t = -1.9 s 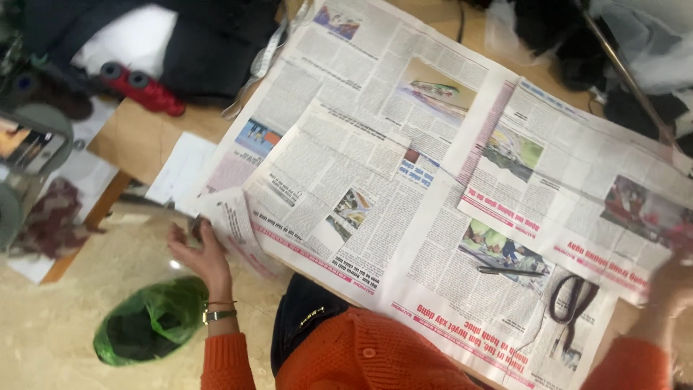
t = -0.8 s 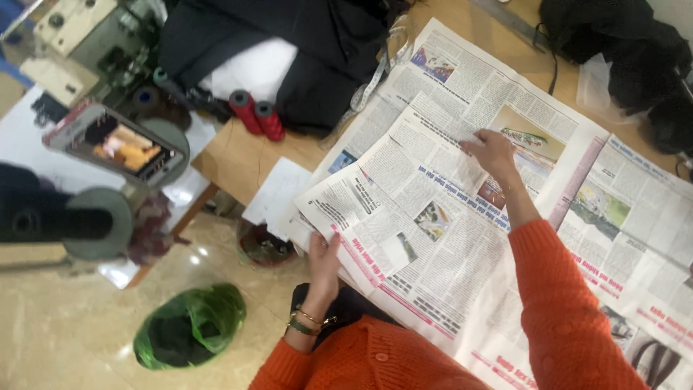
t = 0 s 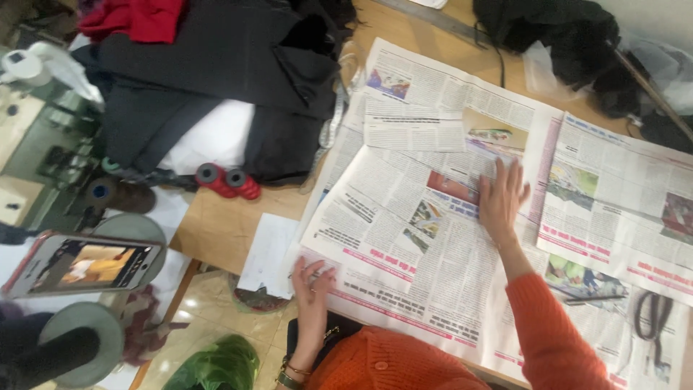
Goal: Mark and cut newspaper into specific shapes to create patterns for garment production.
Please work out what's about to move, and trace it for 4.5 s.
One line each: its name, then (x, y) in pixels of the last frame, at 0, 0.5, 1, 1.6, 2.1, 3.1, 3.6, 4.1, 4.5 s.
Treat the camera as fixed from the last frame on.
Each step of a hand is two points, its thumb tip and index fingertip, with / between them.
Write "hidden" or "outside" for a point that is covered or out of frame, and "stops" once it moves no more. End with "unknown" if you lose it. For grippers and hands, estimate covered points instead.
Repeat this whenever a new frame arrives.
slashed newspaper pattern piece: (384, 195) (384, 195) (384, 195) (397, 177) (400, 177) (389, 181) (391, 187) (414, 172) (402, 175)
long newspaper strip with boat photo and pink panel: (525, 135) (525, 135) (525, 135) (525, 135) (581, 143) (550, 155) stops
black pen: (590, 299) (590, 299) (590, 299) (590, 299) (590, 299) (595, 284) (533, 186) (492, 165) (496, 186)
left hand: (322, 274)/(302, 256) (377, 280)/(359, 260) (369, 228)/(351, 211) (353, 217)/(334, 205) (353, 218)/(336, 203) (350, 182)/(338, 178) (380, 135)/(369, 135) (391, 134)/(389, 135) (375, 143)/(372, 147)
right hand: (485, 177)/(496, 159) (535, 208)/(549, 189) (523, 192)/(542, 172) (506, 187)/(499, 168) (526, 231)/(537, 203) (572, 286)/(574, 271) (499, 186)/(495, 178) (468, 172)/(472, 166) (462, 187)/(462, 187)

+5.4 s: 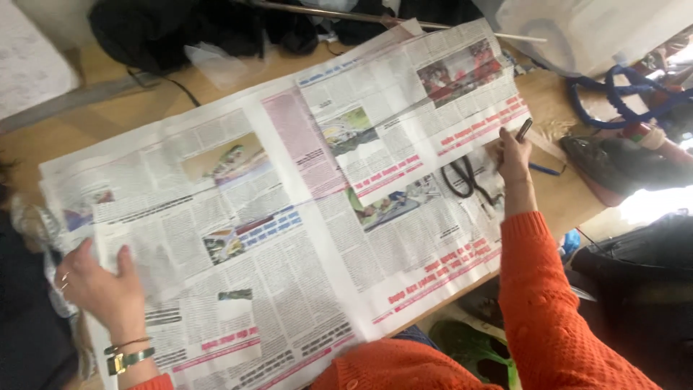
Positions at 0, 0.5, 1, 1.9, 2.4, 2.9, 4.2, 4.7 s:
slashed newspaper pattern piece: (179, 271) (193, 273) stops
newspaper piece with two photos and red headlines: (414, 110) (477, 58) (493, 55) stops
long newspaper strip with boat photo and pink panel: (276, 146) (276, 146) (276, 146) (275, 124) (264, 138) (310, 64) (350, 98) (287, 139)
black tailor's scissors: (459, 175) (459, 175) (459, 175) (488, 135) stops
black pen: (522, 132) (561, 87) (476, 124) (491, 115) (414, 141) hidden hidden hidden
left hand: (124, 250)/(90, 242) (299, 219)/(305, 199) (316, 204)/(325, 188) (298, 163)/(302, 158) (233, 176)/(236, 167) (313, 165)/(314, 154) (327, 202)/(301, 198) (312, 229)/(286, 220)
right hand: (500, 129)/(508, 138) (545, 67)/(554, 67) (449, 133)/(467, 128) (477, 128)/(490, 121) (405, 154)/(399, 137) (444, 25)/(428, 43) outside (356, 8)/outside

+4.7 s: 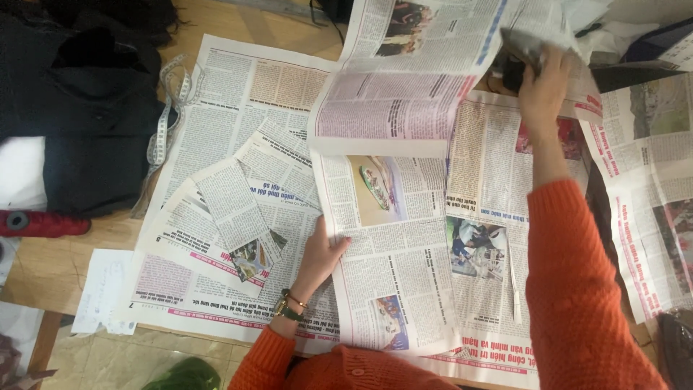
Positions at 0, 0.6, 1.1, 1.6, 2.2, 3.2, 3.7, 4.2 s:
slashed newspaper pattern piece: (240, 206) (240, 206) (240, 206) (207, 206) (175, 224) (302, 225) (280, 229) (288, 228)
long newspaper strip with boat photo and pink panel: (384, 146) (411, 168) (390, 192) stops
black pen: hidden (501, 212) (475, 231) (272, 163) (229, 161) (289, 152) (359, 220) (360, 265)
small newspaper offcut with red lettering: (547, 38) (571, 95) (571, 95) (571, 95) (571, 95) hidden hidden hidden
left hand: (351, 239)/(334, 215) (362, 254)/(352, 228) (275, 250)/(275, 233) (131, 241)/(122, 229) (146, 216)/(149, 216) (219, 241)/(224, 245) (214, 250)/(209, 226) (276, 200)/(287, 171)
right hand: (534, 70)/(540, 47) (491, 195)/(492, 198) (459, 232)/(476, 224) (266, 171)/(259, 153) (227, 167)/(216, 161) (286, 160)/(287, 159) (346, 217)/(354, 203) (344, 251)/(355, 236)

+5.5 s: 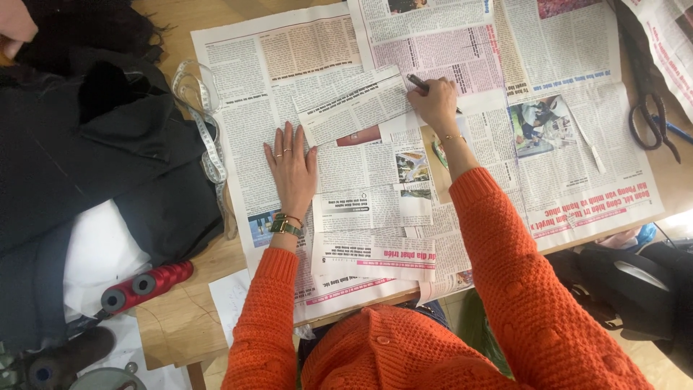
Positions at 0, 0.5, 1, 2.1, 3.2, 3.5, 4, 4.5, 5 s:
black pen: (431, 92) (443, 120) (440, 143) (437, 130) (448, 184) (461, 211) (452, 201) (447, 208) (441, 207)
left hand: (314, 147)/(302, 126) (310, 149)/(304, 135) (310, 149)/(303, 134) (306, 153)/(300, 155) (319, 198)/(315, 183) (324, 202)/(316, 182) (322, 189)/(314, 181) (313, 144)/(305, 151) (303, 143)/(302, 149)
right hand: (412, 95)/(420, 95) (421, 125)/(435, 126) (409, 151)/(423, 139) (416, 136)/(422, 124) (426, 192)/(436, 180) (442, 214)/(451, 202) (434, 201)/(440, 190) (423, 207)/(434, 187) (422, 207)/(425, 186)

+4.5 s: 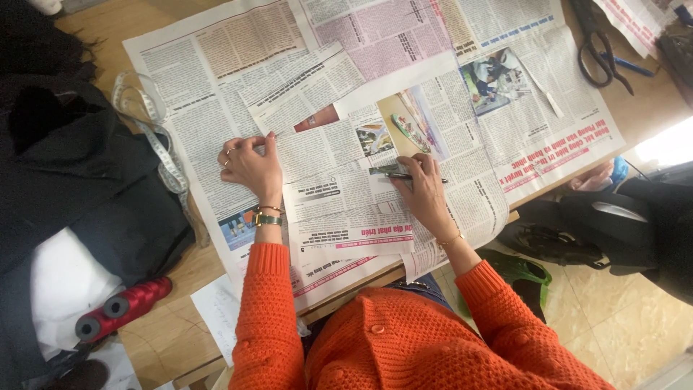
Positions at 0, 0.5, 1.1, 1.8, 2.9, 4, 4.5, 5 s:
slashed newspaper pattern piece: (334, 157) (319, 156) (317, 153) (323, 154) (327, 165) (329, 165) (325, 161) (318, 158)
black pen: (415, 178) (409, 177) (408, 174) (403, 158) (391, 164) (397, 129) (378, 137) (398, 137)
left hand: (273, 138)/(265, 146) (261, 138)/(261, 144) (258, 130)/(255, 136) (290, 232)/(278, 224) (299, 247)/(282, 247) (309, 225)/(282, 214) (319, 213)/(285, 192) (312, 196)/(285, 173)
right hand: (391, 181)/(399, 160) (392, 181)/(390, 160) (386, 177)/(389, 155) (388, 170)/(395, 156) (384, 183)/(385, 158) (389, 141)/(388, 126) (378, 138)/(371, 134) (390, 147)/(379, 136)

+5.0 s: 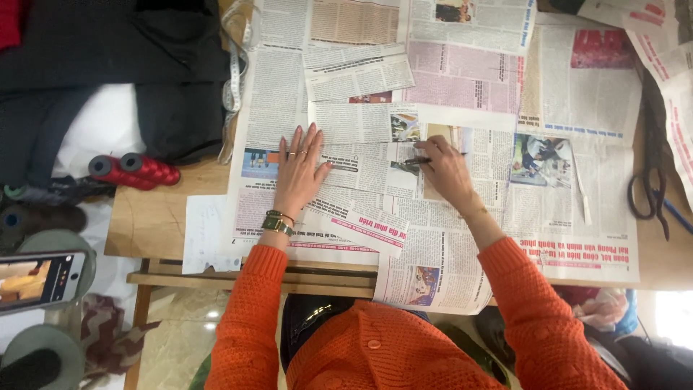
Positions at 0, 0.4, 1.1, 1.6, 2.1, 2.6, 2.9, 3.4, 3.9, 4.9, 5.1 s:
black pen: (431, 158) (459, 214) (423, 239) (423, 245) (428, 201) (424, 176) (432, 189) (442, 239) (450, 244) (421, 241) (420, 242)
right hand: (420, 164)/(416, 148) (441, 213)/(442, 197) (407, 243)/(409, 222) (406, 247)/(407, 230) (411, 203)/(415, 186) (415, 177)/(423, 162) (417, 187)/(427, 171) (427, 232)/(439, 218) (437, 238)/(449, 225) (406, 239)/(408, 227) (405, 240)/(408, 229)

